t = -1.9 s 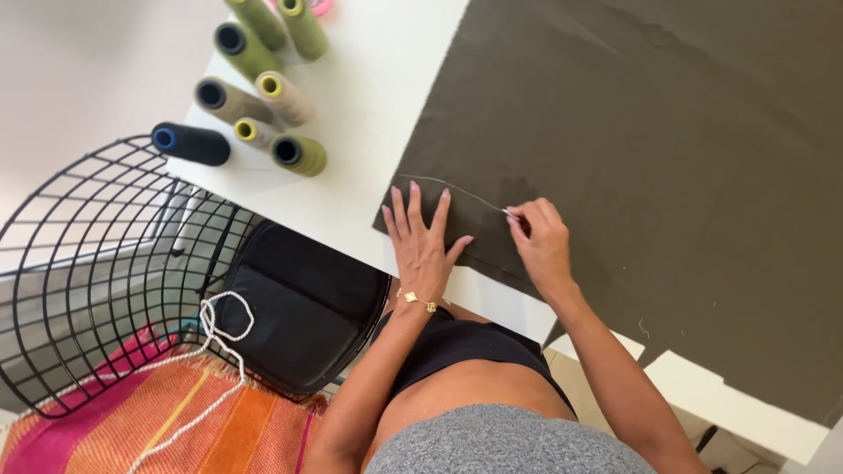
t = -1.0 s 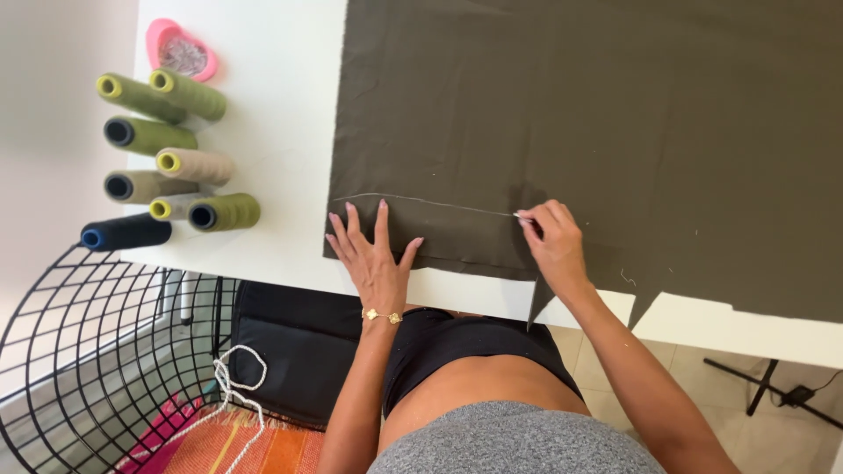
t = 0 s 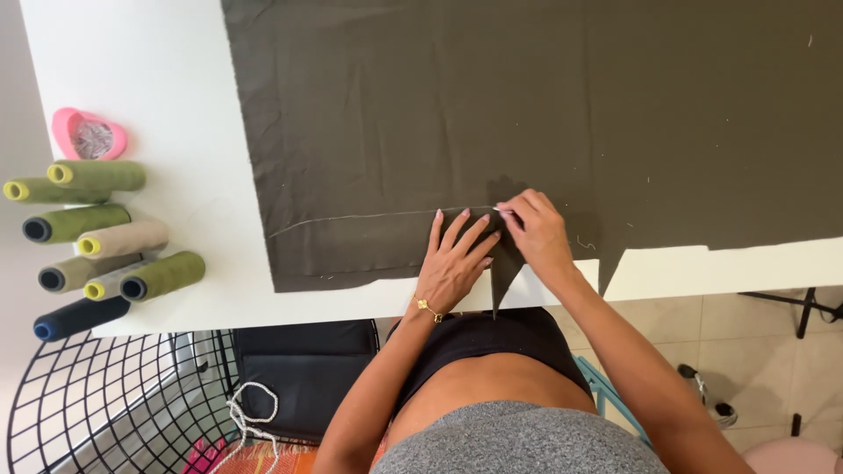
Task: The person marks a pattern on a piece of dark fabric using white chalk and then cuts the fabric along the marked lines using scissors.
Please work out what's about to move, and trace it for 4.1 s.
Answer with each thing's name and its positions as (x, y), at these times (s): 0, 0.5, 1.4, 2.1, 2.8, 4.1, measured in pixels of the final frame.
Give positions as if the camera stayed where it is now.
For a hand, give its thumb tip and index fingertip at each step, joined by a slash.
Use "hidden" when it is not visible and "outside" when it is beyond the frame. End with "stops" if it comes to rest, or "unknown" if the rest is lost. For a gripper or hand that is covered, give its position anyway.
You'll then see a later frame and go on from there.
white tailor's chalk: (499, 208) (513, 210) (523, 215) (525, 245) (279, 257) (255, 278)
left hand: (491, 258)/(500, 233) (500, 254)/(514, 233) (500, 248)/(516, 230) (496, 250)/(515, 231) (341, 273)/(330, 256) (324, 281)/(313, 263)
right hand: (503, 212)/(500, 210) (515, 216)/(516, 210) (519, 217)/(528, 217) (522, 247)/(529, 247) (288, 251)/(277, 256) (253, 267)/(253, 273)

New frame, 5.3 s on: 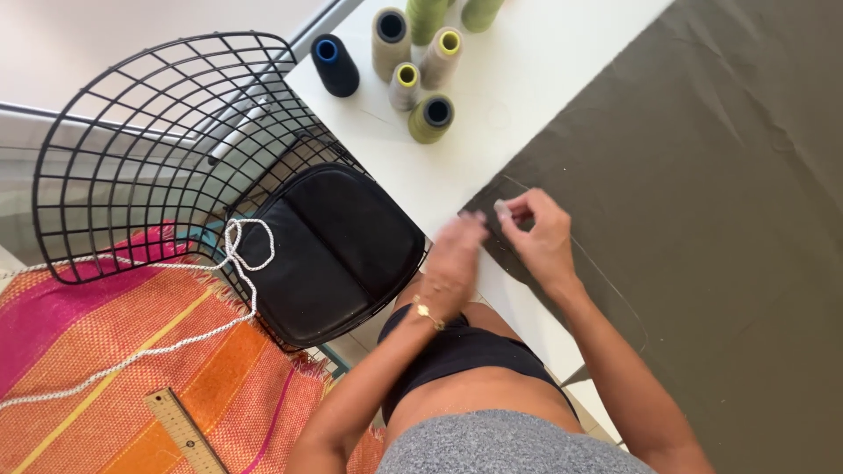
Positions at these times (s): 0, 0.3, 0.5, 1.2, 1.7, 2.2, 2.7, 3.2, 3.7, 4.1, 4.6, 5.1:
white tailor's chalk: (502, 209) (488, 221) (489, 227) (514, 252) (562, 293) (562, 306) (580, 322) (624, 372) (613, 357) (702, 397) (696, 404) (699, 405)
dark olive fabric template strip: (590, 290) (590, 290) (590, 290) (590, 290) (590, 290) (590, 290) (590, 290) (590, 290) (590, 290) (593, 283) (592, 267) (775, 317)
left hand: (474, 247)/(488, 225) (453, 234)/(478, 203) (460, 234)/(481, 204) (500, 260)/(519, 232) (501, 262)/(522, 235) (529, 291)/(554, 270) (560, 329)/(591, 307) (565, 331)/(593, 311) (593, 364)/(626, 352) (614, 358)/(631, 341) (626, 330)/(635, 320) outside
right hand: (500, 214)/(506, 209) (485, 227)/(491, 223) (488, 231)/(492, 227) (512, 258)/(516, 252) (558, 299)/(564, 298) (559, 312)/(565, 308) (577, 327)/(583, 323) (620, 379)/(628, 376) (609, 365)/(617, 364) (696, 401)/(705, 399) (700, 419)/(710, 414) (781, 424)/(789, 420)

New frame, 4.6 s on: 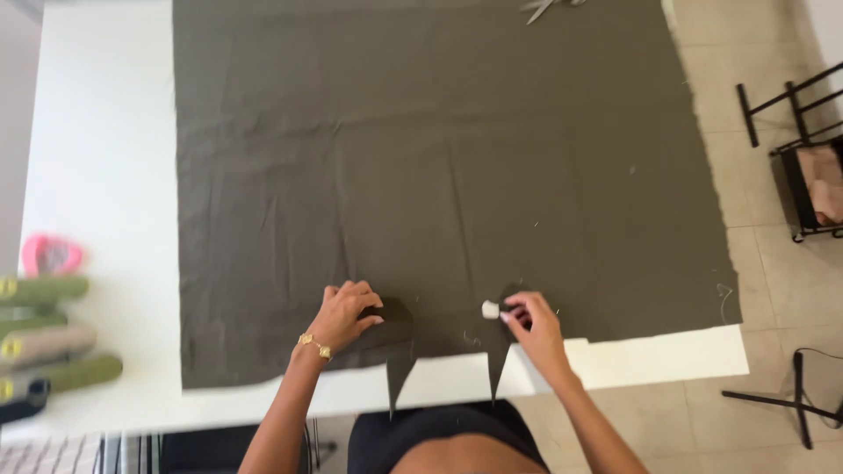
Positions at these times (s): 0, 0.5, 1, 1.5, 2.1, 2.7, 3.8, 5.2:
metal scissors: (551, 5) (551, 5) (530, 1) (540, 88) (553, 200) (437, 402) (428, 384) (427, 369)
dark olive fabric template strip: (310, 316) (402, 230) (412, 215) stops
left hand: (379, 324)/(376, 312) (477, 186)/(474, 148) (451, 267)/(453, 234) (466, 294)/(467, 269) (381, 370)/(377, 365) (413, 354)/(409, 372) (408, 357)/(403, 380) (404, 360)/(400, 380)
right hand: (506, 315)/(509, 304) (544, 258)/(546, 248) outside unknown

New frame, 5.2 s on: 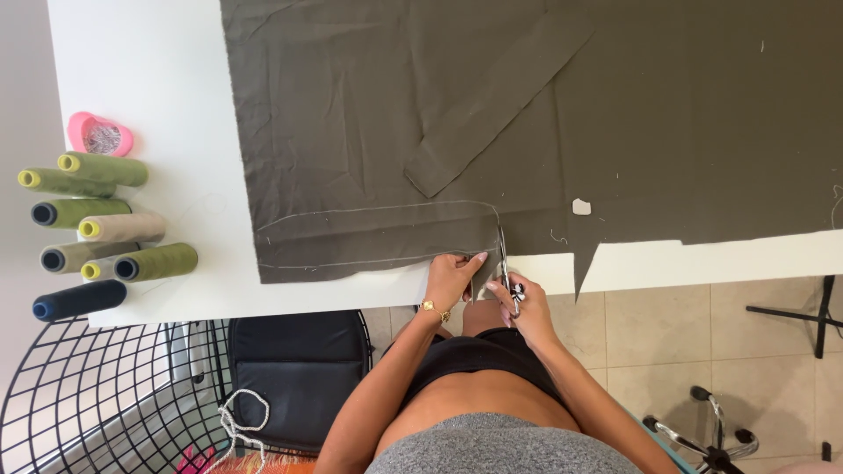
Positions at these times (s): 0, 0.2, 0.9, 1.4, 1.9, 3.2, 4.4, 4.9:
metal scissors: (506, 270) (507, 263) (510, 252) (514, 243) (524, 224) (513, 201) (477, 198) (461, 195)
left hand: (481, 261)/(476, 280) (480, 260)/(475, 281) (479, 262)/(477, 278) (479, 260)/(477, 277) (484, 254)/(478, 267) (479, 247)/(479, 254) (488, 245)/(486, 255) (487, 249)/(486, 255)
right hand: (487, 282)/(495, 296) (491, 272)/(496, 285) (495, 264)/(503, 277) (500, 259)/(508, 265) (518, 247)/(529, 251) (525, 223)/(536, 221) (493, 219)/(504, 211) (478, 216)/(495, 204)

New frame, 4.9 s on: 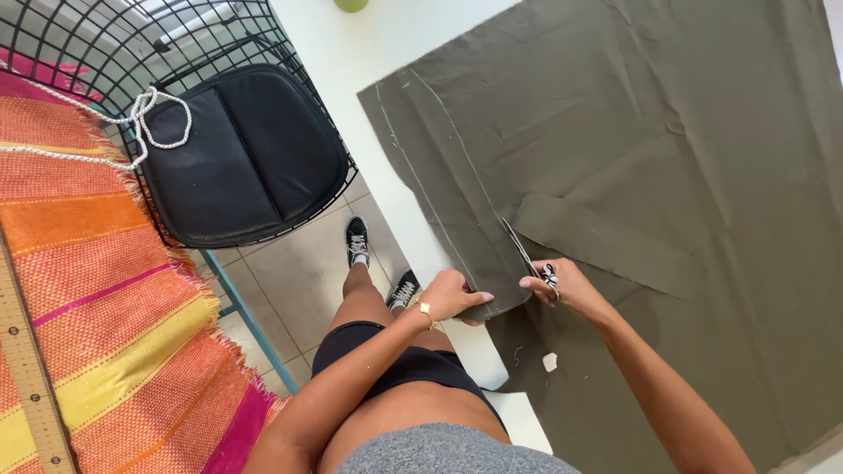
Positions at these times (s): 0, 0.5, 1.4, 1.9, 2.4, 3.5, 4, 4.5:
metal scissors: (531, 261) (526, 252) (516, 235) (508, 220) (504, 211) (489, 189) (488, 179) (482, 162)
chalk-outlined dark olive fabric piece: (444, 195) (443, 195) (446, 196) (447, 198) (450, 198) (454, 208) stops
right hand: (518, 285)/(538, 295) (516, 274)/(539, 284) (505, 257)/(529, 267) (496, 245)/(520, 253) (493, 233)/(512, 242) (477, 211)/(496, 220) (477, 199)/(490, 209) (469, 184)/(480, 194)

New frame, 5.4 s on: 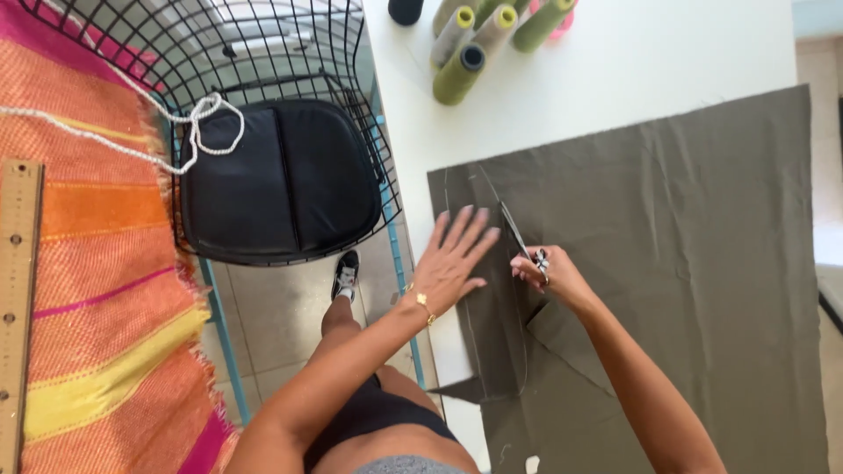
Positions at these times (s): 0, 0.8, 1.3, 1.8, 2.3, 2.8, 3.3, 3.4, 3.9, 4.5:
metal scissors: (523, 245) (516, 214) (517, 205) (512, 192) (505, 187) (603, 377) (520, 386) (535, 410) outside outside
chalk-outlined dark olive fabric piece: (487, 283) (483, 271) (483, 270) (480, 270) (480, 272) (478, 271) (482, 286) (502, 295) outside outside
left hand: (486, 281)/(500, 236) (485, 280)/(472, 218) (486, 279)/(472, 218) (485, 281)/(471, 219) (486, 282)/(471, 219) (463, 214)/(458, 170) (463, 201)/(459, 184) (477, 216)/(472, 200) outside outside
right hand: (510, 261)/(515, 271) (504, 242)/(515, 247) (505, 234)/(518, 238) (500, 224)/(513, 227) (495, 220)/(506, 220) (566, 364)/(583, 368) (500, 387)/(519, 392) (510, 403)/(527, 412) outside outside

